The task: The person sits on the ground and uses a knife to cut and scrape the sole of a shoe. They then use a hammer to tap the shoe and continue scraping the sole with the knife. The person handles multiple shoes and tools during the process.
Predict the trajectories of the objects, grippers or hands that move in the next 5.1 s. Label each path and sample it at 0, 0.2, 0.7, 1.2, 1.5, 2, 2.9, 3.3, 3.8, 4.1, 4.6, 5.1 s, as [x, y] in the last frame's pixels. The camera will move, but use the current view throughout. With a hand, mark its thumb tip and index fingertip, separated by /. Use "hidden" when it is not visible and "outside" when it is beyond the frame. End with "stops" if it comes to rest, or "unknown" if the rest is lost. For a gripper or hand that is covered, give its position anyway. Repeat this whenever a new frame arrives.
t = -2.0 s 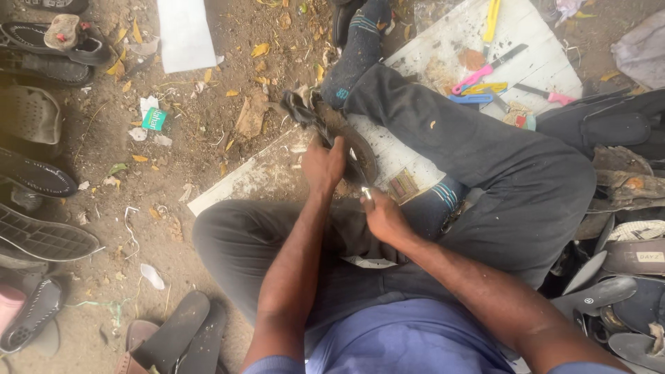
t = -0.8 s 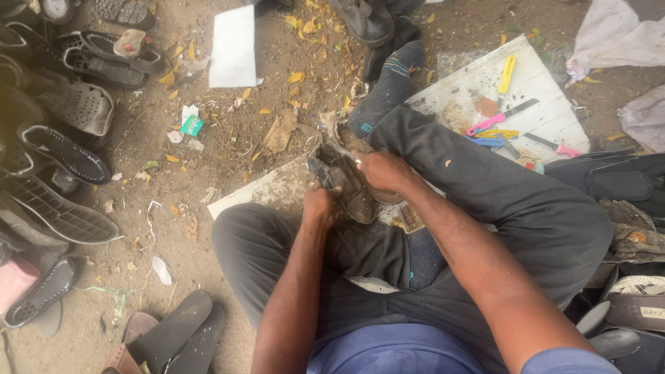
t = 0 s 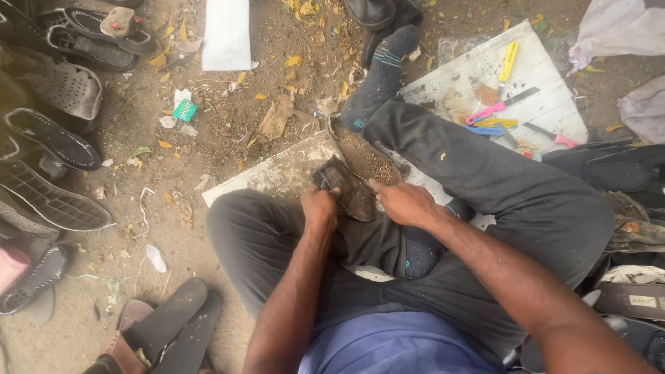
knife with yellow handle and steel blade: [368, 183] [367, 187] [397, 208] [416, 188] [403, 183] [411, 155] [388, 168] [397, 156] [389, 181] [391, 184] [389, 204] [375, 158]
worn brown shoe sole: [366, 156] [366, 156] [366, 156] [374, 160] [368, 145] [210, 100] hidden hidden hidden hidden hidden hidden
dark brown leather shoe upper: [345, 187] [342, 190] [314, 182] hidden hidden hidden hidden hidden hidden hidden hidden hidden
black leather shoe with loose strap: [371, 10] [371, 10] [371, 10] [371, 10] [371, 10] [371, 10] [350, 2] [325, 122] [320, 148] [320, 155] [331, 144] [322, 141]
left hand: [339, 188]/[333, 178] [339, 191]/[334, 184] [315, 188]/[302, 178] [370, 172]/[348, 168] [363, 160]/[370, 159] [187, 111]/[215, 130] [329, 40]/[309, 46] [319, 156]/[312, 147] [298, 141]/[296, 135] [302, 146]/[291, 147] [332, 144]/[331, 148] [339, 150]/[332, 147]
right hand: [382, 198]/[372, 179] [381, 197]/[370, 181] [407, 222]/[400, 201] [414, 194]/[416, 172] [403, 191]/[403, 170] [418, 173]/[415, 151] [392, 176]/[390, 161] [398, 171]/[400, 155] [393, 198]/[396, 178] [396, 200]/[398, 177] [394, 215]/[395, 205] [380, 169]/[380, 150]

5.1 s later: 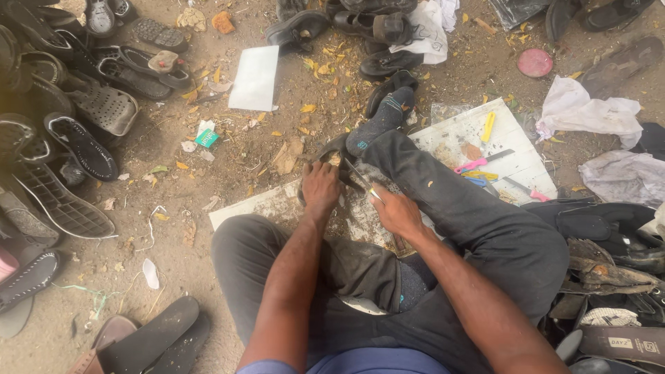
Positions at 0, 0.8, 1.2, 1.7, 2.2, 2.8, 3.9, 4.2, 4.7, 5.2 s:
knife with yellow handle and steel blade: [371, 191] [348, 173] [347, 173] [339, 185] [334, 204] [343, 214] [362, 222] [357, 216] [348, 241] [356, 230]
black leather shoe with loose strap: [330, 161] [334, 155] [332, 155] [332, 151] [333, 151] [340, 161] [349, 170] [349, 166] [347, 177] [349, 173]
left hand: [340, 181]/[334, 178] [329, 175]/[334, 168] [327, 158]/[329, 167] [327, 158]/[329, 160] [322, 158]/[329, 158] [347, 181]/[344, 175] [358, 178]/[360, 180] [355, 174]/[358, 177] [342, 171]/[347, 174] [348, 208]/[354, 203]
right hand: [374, 200]/[375, 185] [358, 184]/[357, 172] [351, 176]/[347, 179] [338, 188]/[336, 197] [335, 211]/[335, 209] [346, 223]/[345, 222] [361, 226]/[359, 224] [357, 222]/[356, 225] [346, 242]/[340, 244] [356, 233]/[349, 233]

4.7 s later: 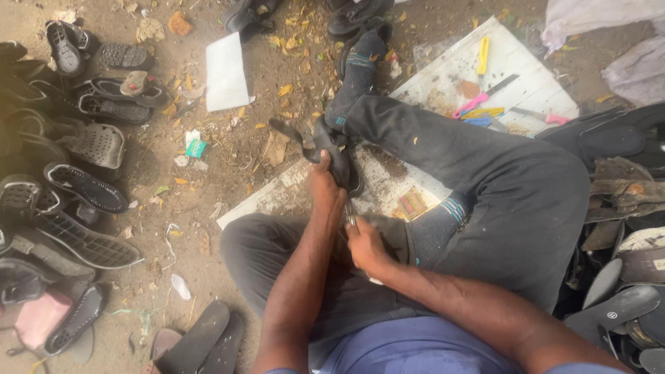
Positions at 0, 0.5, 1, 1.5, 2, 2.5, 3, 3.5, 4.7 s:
knife with yellow handle and steel blade: [350, 218] [355, 206] [393, 189] [374, 175] [368, 180] [361, 171] [355, 171] [352, 189] [358, 175]
black leather shoe with loose strap: [332, 154] [331, 151] [329, 141] [308, 179] [311, 177] [311, 172] [310, 174] [306, 169] [304, 160]
left hand: [323, 149]/[330, 151] [339, 188]/[343, 181] [371, 165]/[367, 163] [349, 155]/[344, 157] [342, 146]/[336, 152] [336, 147]/[335, 150] [334, 147]/[334, 149] [322, 142]/[319, 150] [332, 160]/[327, 162]
right hand: [348, 220]/[343, 223] [354, 210]/[349, 211] [394, 194]/[401, 203] [376, 180]/[381, 185] [370, 187]/[373, 192] [366, 182]/[368, 183] [358, 179]/[360, 180] [355, 193]/[355, 193] [362, 183]/[358, 174]

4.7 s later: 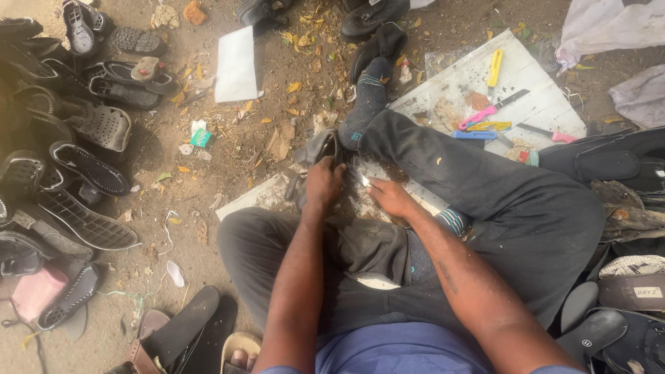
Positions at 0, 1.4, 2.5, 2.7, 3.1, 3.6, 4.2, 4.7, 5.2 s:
knife with yellow handle and steel blade: [365, 181] [369, 184] [376, 211] [372, 225] [376, 218] [360, 172] [360, 171] [340, 188] [343, 205]
black leather shoe with loose strap: [314, 161] [328, 155] [348, 160] [347, 162] [325, 153] [295, 163] [310, 163] [306, 164] [286, 174]
tan lining scrap: hidden hidden hidden [377, 169] [353, 171] [348, 171] hidden hidden hidden
left hand: [342, 164]/[336, 165] [359, 170]/[356, 170] [359, 164]/[365, 167] [352, 163]/[358, 166] [341, 175]/[335, 177] [325, 188]/[321, 189] [327, 176]/[323, 182] [323, 176]/[322, 180] [307, 185]/[308, 189]
right hand: [368, 189]/[365, 179] [371, 192]/[372, 197] [370, 215]/[373, 220] [366, 235]/[369, 235] [374, 236]/[371, 239] [353, 180]/[358, 164] [370, 192]/[365, 176] [346, 200]/[343, 180] [355, 218]/[345, 198]

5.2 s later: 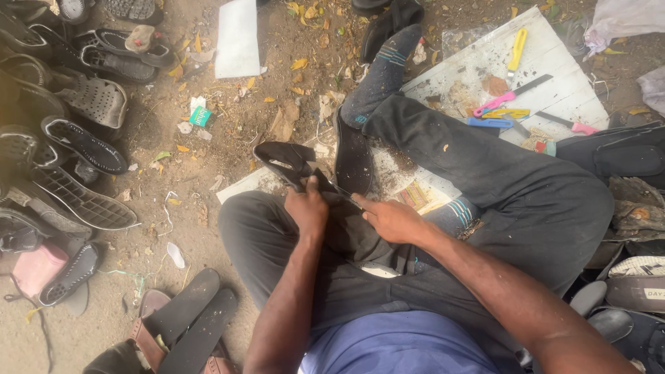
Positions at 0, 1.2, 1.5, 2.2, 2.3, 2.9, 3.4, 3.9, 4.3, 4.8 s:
knife with yellow handle and steel blade: [350, 198] [398, 176] [394, 189] [370, 188] [372, 185] [380, 170] [380, 190] [374, 189] [384, 160] [379, 180]
black leather shoe with loose strap: [291, 164] [278, 182] hidden hidden hidden hidden hidden hidden hidden hidden
black insole: [353, 156] [353, 156] [353, 156] [320, 155] [399, 169] hidden hidden hidden hidden hidden
small black strap shoe: [390, 26] [390, 26] [390, 26] [390, 26] [390, 26] [390, 26] [390, 26] [384, 19] [325, 144] [339, 149]
left hand: [312, 177]/[314, 180] [282, 209]/[277, 208] [538, 334]/[576, 265] [314, 166]/[314, 168] [389, 180]/[394, 168] [338, 160]/[341, 170] [181, 59]/[170, 59] [358, 50]/[355, 54] [355, 167]/[361, 172] [337, 159]/[324, 156]
right hand: [362, 213]/[352, 191] [406, 193]/[400, 171] [400, 210]/[396, 188] [384, 209]/[377, 187] [382, 208]/[375, 186] [390, 191]/[386, 166] [382, 199]/[375, 175] [379, 200]/[369, 178] [386, 180]/[389, 153] [385, 199]/[383, 173]

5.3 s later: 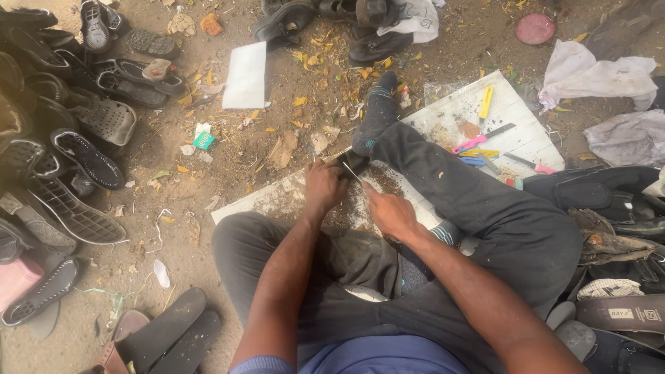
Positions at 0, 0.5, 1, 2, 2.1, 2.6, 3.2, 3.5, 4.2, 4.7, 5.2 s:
knife with yellow handle and steel blade: [359, 180] [356, 181] [353, 179] [345, 195] [345, 194] [347, 216] [365, 214] [366, 216] [373, 233] [386, 212] [386, 205]
small black strap shoe: [346, 166] [348, 165] [347, 165] [348, 164] [351, 161] [352, 171] [372, 179] [376, 180] [380, 185] [381, 182] [387, 178]
left hand: [345, 181]/[343, 178] [345, 180]/[345, 178] [343, 178]/[340, 174] [339, 171]/[338, 174] [339, 169]/[338, 172] [343, 169]/[343, 170] [364, 176]/[360, 183] [362, 173]/[366, 177] [366, 210]/[365, 205] [387, 194]/[381, 190] [394, 183]/[387, 180]
right hand: [370, 201]/[366, 179] [367, 207]/[364, 184] [357, 198]/[356, 177] [344, 206]/[348, 189] [338, 201]/[343, 183] [346, 225]/[351, 207] [363, 228]/[365, 215] [364, 230]/[367, 215] [368, 242]/[376, 221] [380, 219]/[389, 201] [382, 215]/[396, 194]

